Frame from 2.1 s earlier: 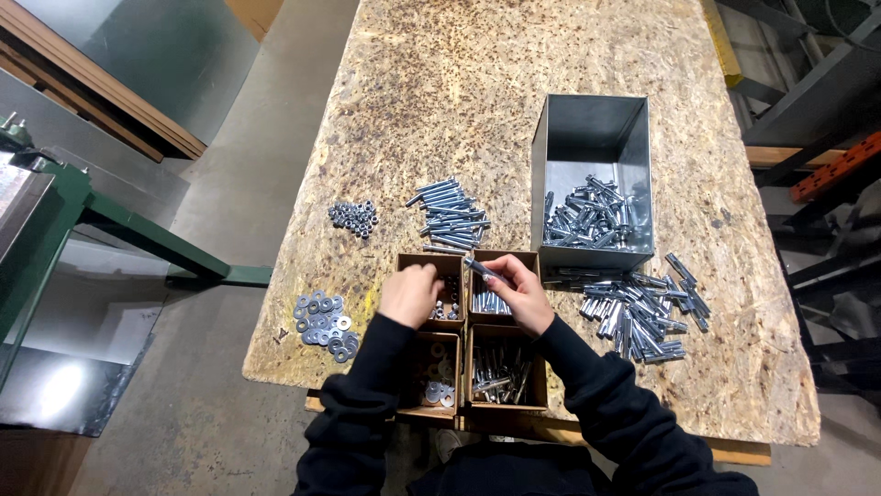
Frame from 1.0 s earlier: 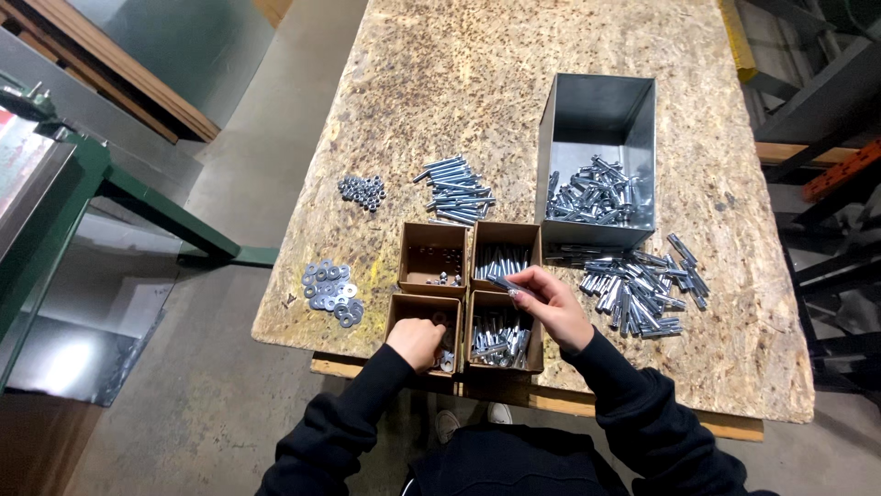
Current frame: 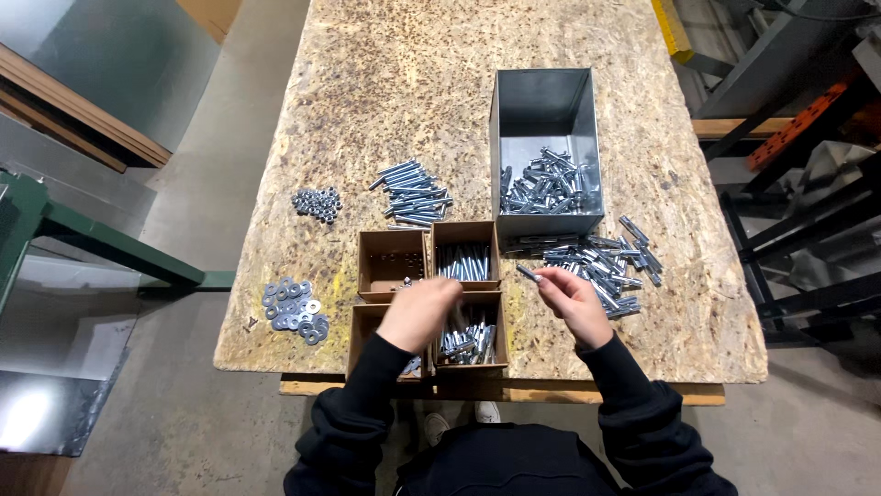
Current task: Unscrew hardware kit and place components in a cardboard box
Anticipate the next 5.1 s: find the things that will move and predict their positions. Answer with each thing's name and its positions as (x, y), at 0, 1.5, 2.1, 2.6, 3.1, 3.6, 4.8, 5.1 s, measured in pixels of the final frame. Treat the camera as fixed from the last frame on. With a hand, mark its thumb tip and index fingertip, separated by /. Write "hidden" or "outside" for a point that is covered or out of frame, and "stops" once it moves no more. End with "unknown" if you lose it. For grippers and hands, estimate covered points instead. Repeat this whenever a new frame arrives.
steel anchor bolt: hidden hidden hidden hidden (557, 193) (475, 302) (460, 341) (466, 338)
left hand: (450, 296)/(452, 297) (484, 228)/(478, 223) (465, 223)/(451, 234) (445, 218)/(439, 226) (450, 242)/(449, 243) (444, 310)/(444, 291) (441, 340)/(440, 342) (443, 343)/(444, 329)
right hand: (538, 282)/(529, 274) (550, 259)/(546, 238) (557, 178)/(554, 170) (524, 216)/(523, 209) (564, 193)/(560, 191) (496, 305)/(490, 299) (470, 344)/(462, 339) (477, 346)/(468, 335)

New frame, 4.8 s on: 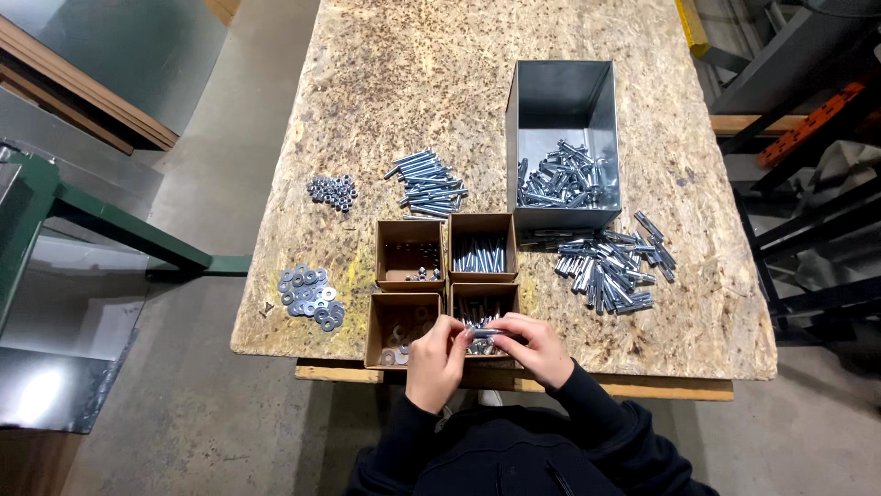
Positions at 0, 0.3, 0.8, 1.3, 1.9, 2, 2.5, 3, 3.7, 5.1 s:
steel anchor bolt: (483, 333) (489, 331) (482, 334) (471, 330) (436, 261) (437, 255) (439, 253) (436, 249) (438, 245) (461, 230)
left hand: (465, 333)/(464, 335) (468, 335)/(467, 322) (460, 328)/(463, 351) (454, 325)/(457, 319) (414, 239)/(414, 285) (416, 234)/(420, 255) (421, 237)/(413, 261) (413, 236)/(412, 239) (418, 236)/(416, 232) (422, 267)/(416, 257)
right hand: (492, 337)/(485, 332) (499, 339)/(490, 328) (496, 341)/(486, 332) (479, 339)/(470, 330) (442, 271)/(437, 261) (443, 264)/(437, 253) (440, 260)/(435, 250) (438, 256)/(433, 246) (440, 251)/(436, 241) (460, 238)/(457, 226)

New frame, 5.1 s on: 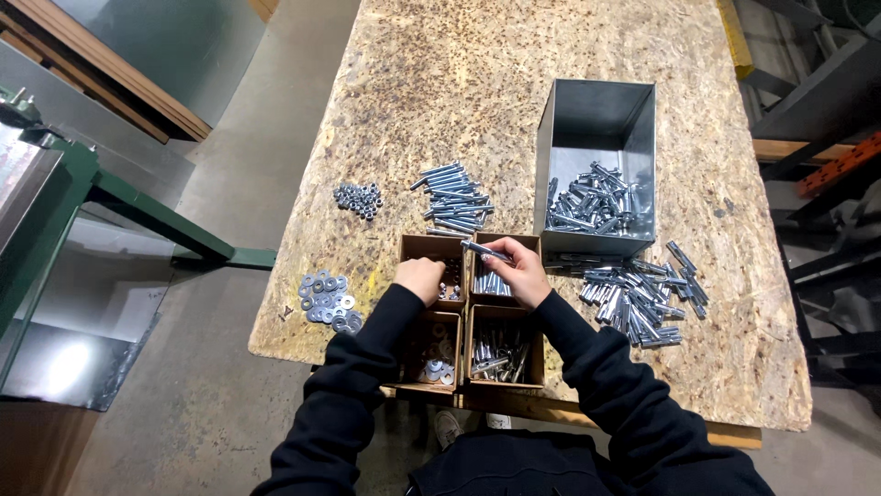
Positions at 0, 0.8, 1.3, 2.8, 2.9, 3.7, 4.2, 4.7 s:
steel anchor bolt: (486, 251) (470, 275) (484, 282) (574, 278) (585, 276) (535, 271) hidden hidden
left hand: (442, 283)/(437, 272) (457, 279)/(461, 260) (430, 345)/(419, 333) (484, 272)/(484, 270) (487, 308)/(489, 310) (528, 260)/(531, 254) (512, 263)/(520, 245) (531, 234)/(522, 230)
right hand: (484, 259)/(482, 247) (467, 280)/(462, 267) (485, 292)/(480, 278) (586, 289)/(575, 277) (599, 285)/(590, 274) (551, 282)/(541, 266) (634, 244)/(636, 229) (626, 178)/(628, 168)

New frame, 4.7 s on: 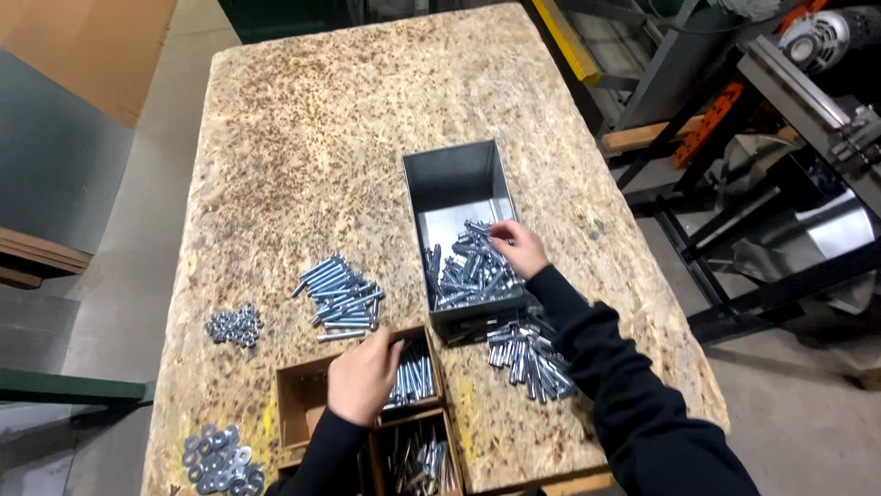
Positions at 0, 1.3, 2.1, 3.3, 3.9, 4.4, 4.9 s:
steel anchor bolt: hidden (446, 289) (336, 486) (319, 479) (316, 485) (314, 489) (326, 472)
steel anchor sleeve: hidden hidden (338, 486) (321, 478) (320, 483) (316, 487) (325, 479)
left hand: (401, 342)/(393, 338) (286, 423)/(290, 408) (313, 486)/outside (287, 471)/(299, 484) (277, 469)/outside (283, 469)/outside (300, 455)/(305, 483)
right hand: (492, 238)/(491, 228) (448, 288)/(439, 291) (345, 493)/(329, 483) (328, 481)/(312, 470) (327, 486)/(311, 476) (323, 491)/(307, 480) (332, 484)/(314, 473)

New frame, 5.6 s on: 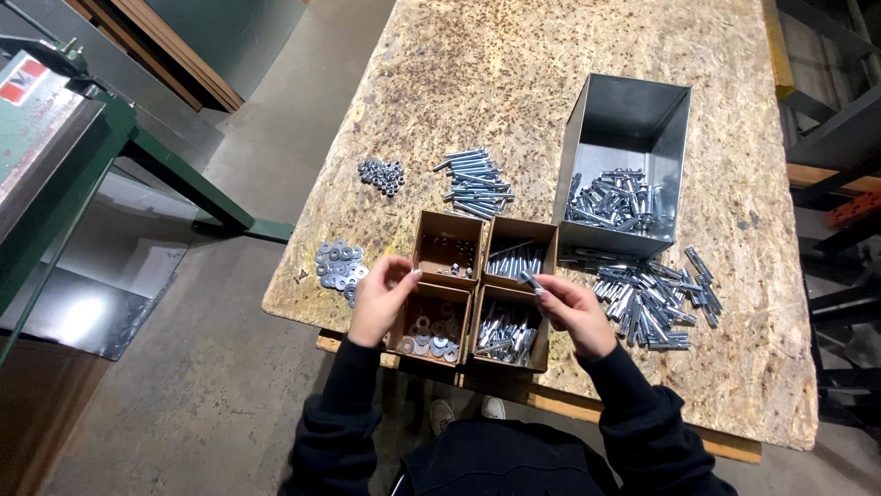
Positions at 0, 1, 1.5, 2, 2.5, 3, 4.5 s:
steel anchor bolt: (533, 282) (515, 292) (471, 310) (517, 303) (524, 324) (574, 312) hidden
steel anchor sleeve: (533, 282) (515, 292) (472, 309) (516, 301) (520, 321) (502, 294) hidden
left hand: (419, 273)/(414, 266) (487, 274)/(490, 253) (448, 307)/(449, 285) (433, 336)/(438, 332) (517, 327)/(518, 297) (485, 279)/(486, 276) (540, 256)/(544, 252)
right hand: (540, 293)/(530, 276) (522, 297)/(510, 282) (478, 314)/(467, 307) (528, 310)/(515, 297) (534, 330)/(520, 313) (581, 323)/(568, 311) (632, 311)/(634, 291)

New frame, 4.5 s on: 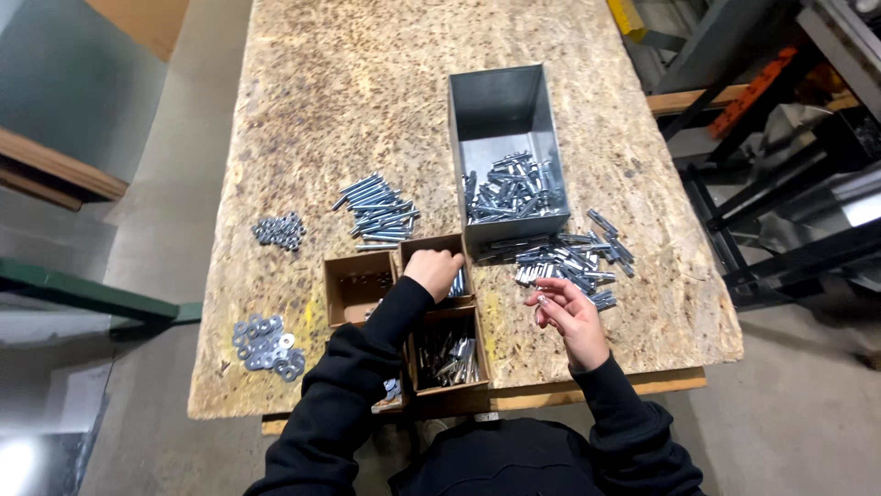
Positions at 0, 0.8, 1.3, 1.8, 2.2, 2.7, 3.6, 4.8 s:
steel anchor bolt assembly: hidden hidden hidden hidden (509, 142) (499, 243) (384, 329) (384, 299)
left hand: (452, 268)/(454, 262) (432, 226)/(435, 220) (450, 185)/(444, 191) (458, 186)/(453, 191) (458, 191)/(459, 186) (473, 257)/(470, 252) (355, 335)/(362, 319) (367, 291)/(370, 289)
right hand: (542, 300)/(539, 279) (520, 159)/(520, 145) (497, 169)/(511, 160) (503, 152)/(502, 155) (502, 152)/(504, 143) (518, 241)/(513, 235) (407, 323)/(392, 323) (397, 300)/(385, 295)

